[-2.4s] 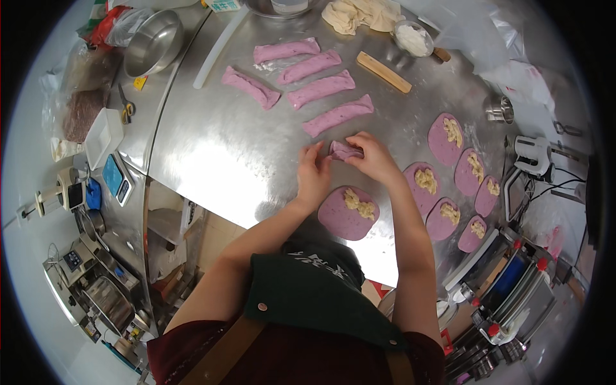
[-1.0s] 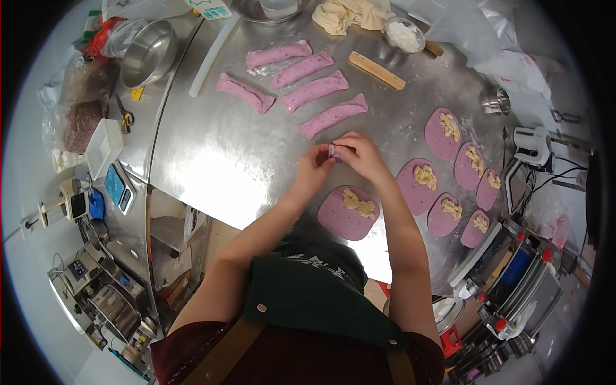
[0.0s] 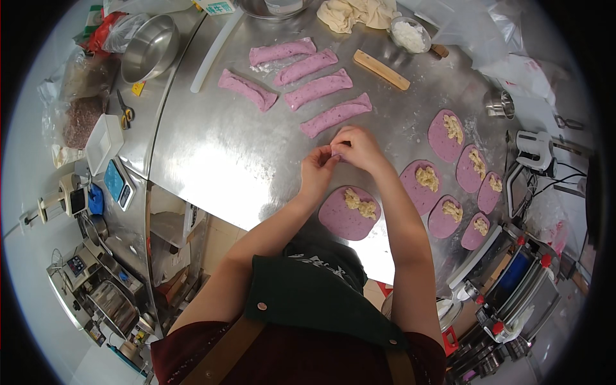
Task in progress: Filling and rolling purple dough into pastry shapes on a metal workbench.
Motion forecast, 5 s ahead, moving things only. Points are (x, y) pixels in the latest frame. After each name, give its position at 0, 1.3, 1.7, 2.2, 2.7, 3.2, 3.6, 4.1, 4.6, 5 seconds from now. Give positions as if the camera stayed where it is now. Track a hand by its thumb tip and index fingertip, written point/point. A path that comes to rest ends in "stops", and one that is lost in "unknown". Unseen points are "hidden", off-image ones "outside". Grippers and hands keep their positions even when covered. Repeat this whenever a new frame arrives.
left hand: (336, 158)/(335, 148) (330, 147)/(328, 143) (331, 154)/(330, 153) (333, 156)/(332, 152) (327, 149)/(335, 137) (332, 152)/(328, 130) (332, 153)/(326, 134) (330, 155)/(326, 135) (320, 154)/(323, 135) (324, 153)/(326, 140)
right hand: (336, 150)/(334, 144) (343, 154)/(342, 143) (343, 154)/(342, 143) (343, 154)/(342, 143) (346, 157)/(348, 144) (342, 157)/(342, 148) (343, 155)/(342, 149) (343, 154)/(341, 148) (340, 153)/(340, 150) (350, 156)/(352, 148)

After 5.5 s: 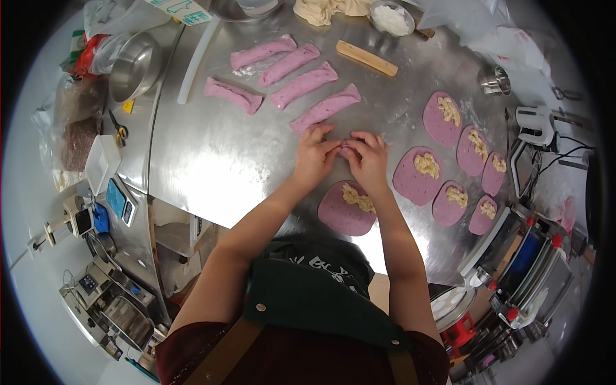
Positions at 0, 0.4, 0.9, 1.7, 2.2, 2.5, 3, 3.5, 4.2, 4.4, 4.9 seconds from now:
left hand: (337, 149)/(341, 141) (335, 150)/(339, 141) (343, 152)/(347, 145) (335, 151)/(341, 139) (331, 149)/(337, 142) (340, 151)/(345, 142) (349, 152)/(353, 145) (349, 153)/(355, 145) (339, 148)/(347, 139) (330, 148)/(336, 141) (329, 152)/(334, 145)
right hand: (346, 151)/(349, 143) (347, 152)/(350, 147) (355, 155)/(358, 148) (347, 153)/(350, 148) (341, 151)/(344, 145) (363, 160)/(370, 149) (357, 155)/(360, 150) (361, 162)/(365, 153) (358, 157)/(364, 150) (356, 155)/(360, 150) (355, 154)/(359, 145)

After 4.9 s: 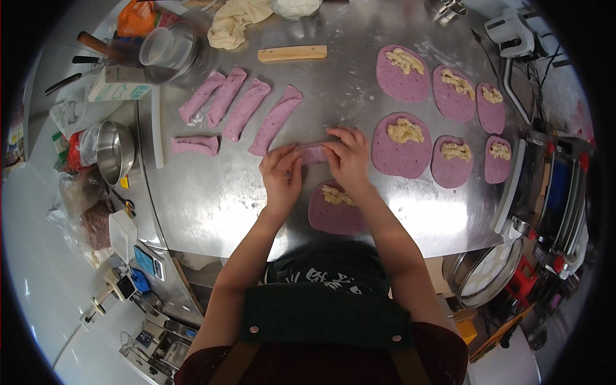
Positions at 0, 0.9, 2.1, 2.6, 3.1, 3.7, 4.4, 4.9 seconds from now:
purple filled dough roll: (313, 154) (316, 148) (313, 163) (317, 164) (319, 164) (334, 129) (335, 128) (328, 152)
left hand: (298, 161)/(300, 153) (324, 160)/(323, 139) (307, 172)/(309, 153) (308, 176)/(309, 157) (313, 174)/(310, 160) (331, 143)/(323, 123) (337, 139)/(329, 126) (315, 154)/(303, 134)
right hand: (327, 152)/(327, 141) (347, 172)/(350, 161) (324, 176)/(318, 158) (330, 176)/(325, 158) (332, 171)/(328, 156) (348, 118)/(347, 103) (356, 142)/(356, 135) (327, 155)/(322, 135)

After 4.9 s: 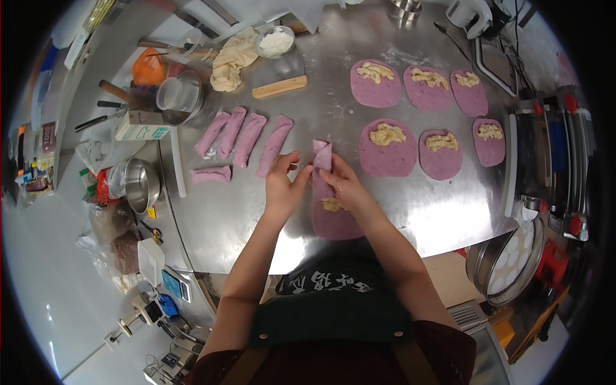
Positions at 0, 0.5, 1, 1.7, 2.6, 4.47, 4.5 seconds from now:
purple filled dough roll: (322, 167) (315, 160) (295, 181) (271, 204) stops
left hand: (309, 169)/(298, 154) (312, 181)/(299, 164) (287, 199)/(282, 187) (269, 210)/(266, 205) (283, 203)/(282, 196) (269, 202)/(271, 195) (269, 203)/(270, 195)
right hand: (321, 169)/(317, 153) (321, 153)/(315, 146) (306, 166)/(305, 159) (301, 205)/(299, 197) (291, 204)/(294, 195) (288, 204)/(287, 200) (287, 204)/(286, 200)

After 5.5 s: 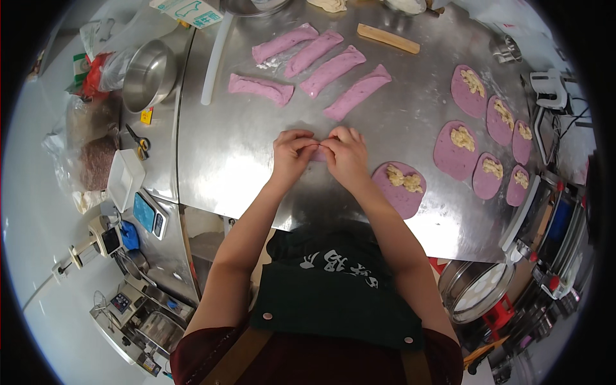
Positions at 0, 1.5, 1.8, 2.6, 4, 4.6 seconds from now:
purple filled dough roll: (319, 152) (311, 151) (316, 149) (317, 155) (329, 171) (326, 176)
left hand: (312, 147)/(316, 140) (296, 152)/(297, 143) (280, 158)/(275, 147) (303, 158)/(294, 148) (315, 151)/(317, 145) (315, 148)/(324, 135)
right hand: (323, 150)/(325, 146) (309, 151)/(308, 146) (301, 153)/(299, 141) (320, 167)/(318, 146) (323, 178)/(326, 156) (321, 184)/(324, 164)

